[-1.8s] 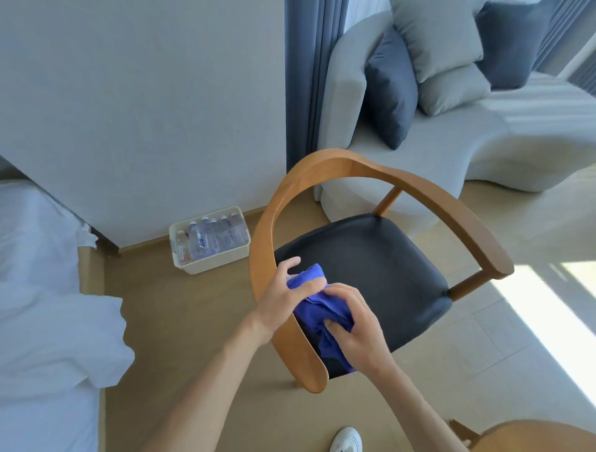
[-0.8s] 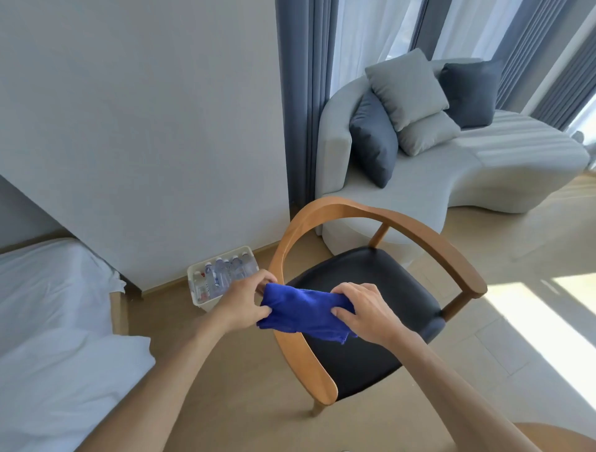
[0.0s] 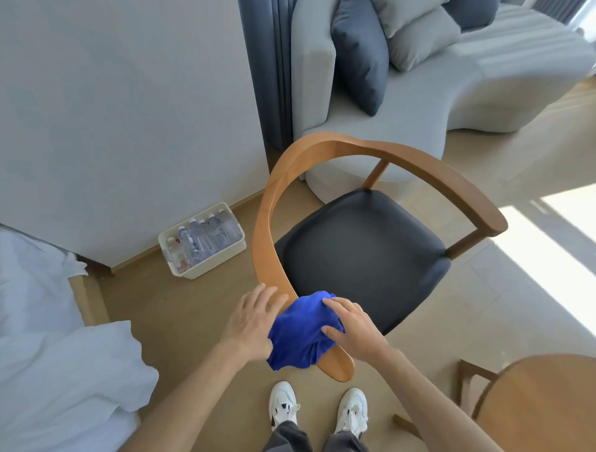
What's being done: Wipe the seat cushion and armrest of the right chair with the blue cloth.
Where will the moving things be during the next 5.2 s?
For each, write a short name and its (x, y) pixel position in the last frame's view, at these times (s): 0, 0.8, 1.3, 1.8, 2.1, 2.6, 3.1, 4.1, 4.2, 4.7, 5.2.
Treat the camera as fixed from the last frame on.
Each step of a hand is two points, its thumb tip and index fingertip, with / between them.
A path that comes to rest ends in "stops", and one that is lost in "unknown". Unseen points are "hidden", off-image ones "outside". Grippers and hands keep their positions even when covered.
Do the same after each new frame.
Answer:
blue cloth: (302, 331) (300, 313) (281, 276) (281, 275) (272, 249) (272, 219) (271, 220) (294, 176) (296, 173) (318, 140) (317, 119)
left hand: (267, 334)/(284, 292) (278, 342)/(305, 310) (256, 303)/(286, 275) (258, 296)/(280, 280) (249, 255)/(274, 246) (253, 224)/(278, 223) (253, 225)/(278, 221) (282, 191)/(297, 167) (285, 187)/(299, 163) (317, 140)/(325, 126) (333, 106)/(346, 111)
right hand: (324, 324)/(323, 297) (329, 345)/(331, 335) (311, 323)/(317, 331) (298, 290)/(289, 300) (296, 284)/(292, 298) (295, 283)/(293, 295) (275, 254)/(273, 265) (263, 214)/(277, 213) (256, 218)/(274, 211) (272, 176)/(294, 164) (317, 112)/(336, 104)

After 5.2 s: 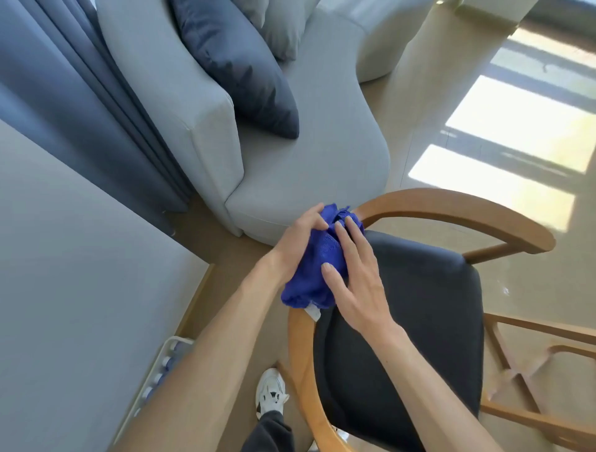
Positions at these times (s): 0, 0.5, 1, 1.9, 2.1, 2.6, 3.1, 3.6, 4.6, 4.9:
blue cloth: (321, 259) (334, 253) (335, 232) (348, 212) (378, 199) (541, 233) (397, 195) (506, 215) (435, 198) (344, 219)
left hand: (335, 228)/(344, 214) (289, 275)/(298, 254) (325, 281)/(313, 246) (334, 290)/(324, 255) (349, 268)/(331, 245) (356, 264)/(335, 237) (354, 265)/(333, 239) (349, 266)/(331, 239) (350, 266)/(332, 240) (352, 263)/(335, 235)
right hand: (326, 261)/(335, 221) (313, 254)/(333, 233) (323, 236)/(327, 204) (345, 211)/(345, 195) (377, 205)/(380, 188) (540, 230)/(557, 221) (402, 212)/(404, 193) (509, 200)/(507, 190) (427, 183)/(425, 177) (339, 210)/(336, 203)

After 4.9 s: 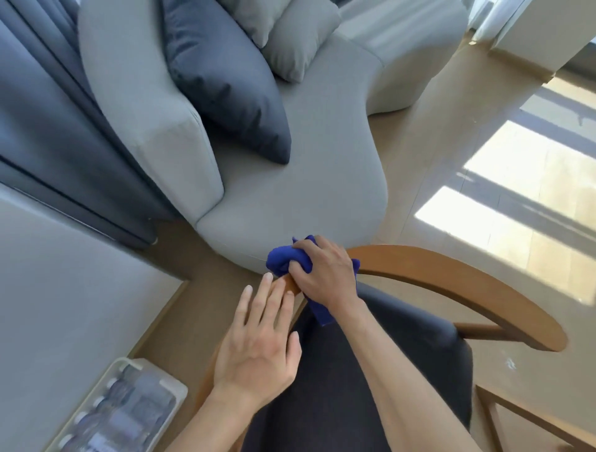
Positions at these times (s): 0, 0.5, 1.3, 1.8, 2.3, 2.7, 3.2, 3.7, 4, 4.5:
blue cloth: (303, 270) (250, 299) (256, 305) (237, 323) (239, 332) (214, 349) (189, 404) outside outside outside
left hand: (294, 331)/(283, 291) (259, 309)/(253, 285) (274, 313)/(271, 261) (221, 304)/(250, 270) (247, 344)/(255, 296) (224, 362)/(224, 317) (194, 424)/(190, 372) outside outside outside
right hand: (296, 259)/(297, 249) (264, 274)/(250, 251) (287, 280)/(287, 254) (227, 381)/(255, 340) outside/(202, 451) outside/(216, 445) outside outside outside outside

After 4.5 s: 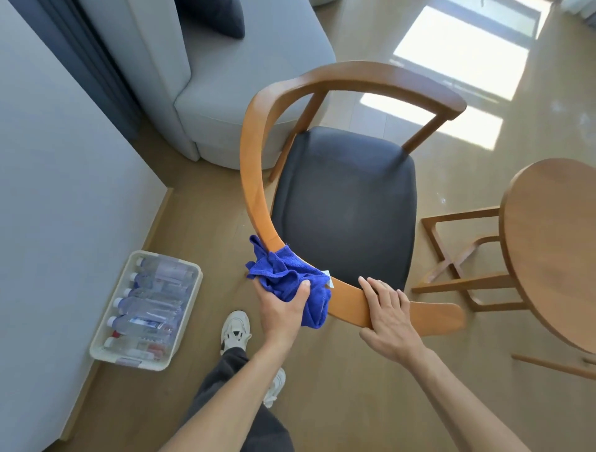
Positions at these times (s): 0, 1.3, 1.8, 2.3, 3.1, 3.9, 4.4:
blue cloth: (290, 280) (367, 327) (457, 337) (553, 323) (413, 310) (446, 300) outside
left hand: (306, 282)/(276, 269) (381, 322)/(346, 323) (468, 328)/(429, 332) (572, 340)/(548, 310) (403, 306)/(390, 301) (436, 296)/(440, 277) outside
right hand: (365, 327)/(360, 278) (431, 304)/(411, 289) (461, 300)/(441, 286) (550, 313)/(529, 300) (425, 324)/(422, 290) (454, 304)/(444, 282) outside

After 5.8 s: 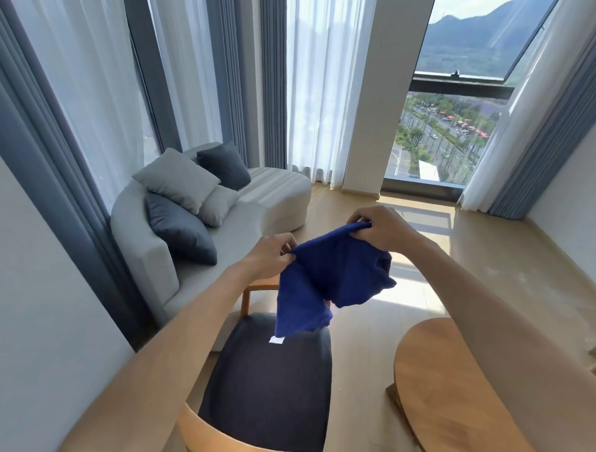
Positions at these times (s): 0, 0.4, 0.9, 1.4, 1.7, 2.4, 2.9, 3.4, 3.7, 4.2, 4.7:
blue cloth: (331, 275) (322, 279) (320, 283) (323, 297) (322, 297) (299, 303) (308, 306) (333, 292) (335, 303) (332, 298) (324, 294)
left hand: (293, 255)/(298, 254) (283, 249)/(287, 253) (282, 251)/(302, 256) (297, 262)/(301, 264) (291, 260)/(292, 264) (292, 247)/(303, 251) (294, 251)/(303, 256) (285, 262)/(288, 263) (290, 270)/(283, 266) (294, 263)/(298, 260) (314, 253)/(320, 262)
right hand: (358, 230)/(349, 230) (360, 234)/(355, 235) (369, 251)/(353, 255) (350, 268)/(342, 265) (347, 281)/(344, 281) (327, 304)/(313, 295) (337, 303)/(332, 305) (360, 272)/(359, 269) (361, 266)/(351, 255) (358, 257)/(351, 260) (318, 260)/(324, 265)

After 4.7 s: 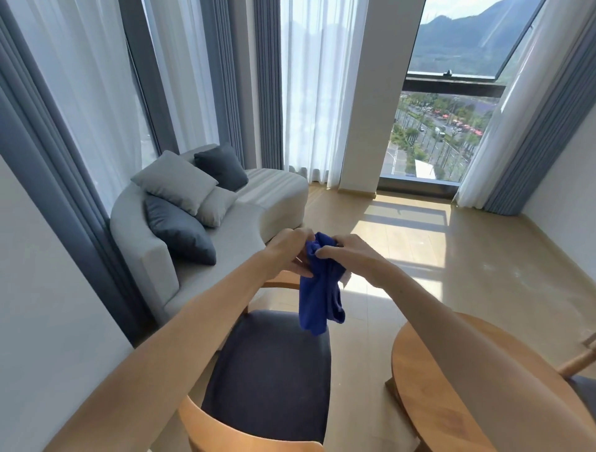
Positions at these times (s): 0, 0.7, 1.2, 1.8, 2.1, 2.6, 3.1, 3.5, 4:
blue cloth: (320, 283) (322, 277) (323, 259) (346, 267) (338, 278) (328, 275) (307, 281) (299, 281) (282, 277)
left hand: (310, 245)/(316, 254) (323, 256)/(313, 235) (321, 233)/(309, 219) (268, 287)/(254, 278) (266, 312)/(252, 305) (274, 287)/(261, 281) (278, 274)/(265, 274) (269, 275)/(259, 273) (263, 286)/(253, 279)
right hand: (314, 252)/(320, 257) (328, 251)/(331, 236) (320, 258)/(336, 227) (342, 260)/(341, 256) (332, 271)/(329, 265) (323, 270)/(317, 263) (316, 287)/(304, 278) (311, 283)/(297, 281) (294, 281)/(276, 276)

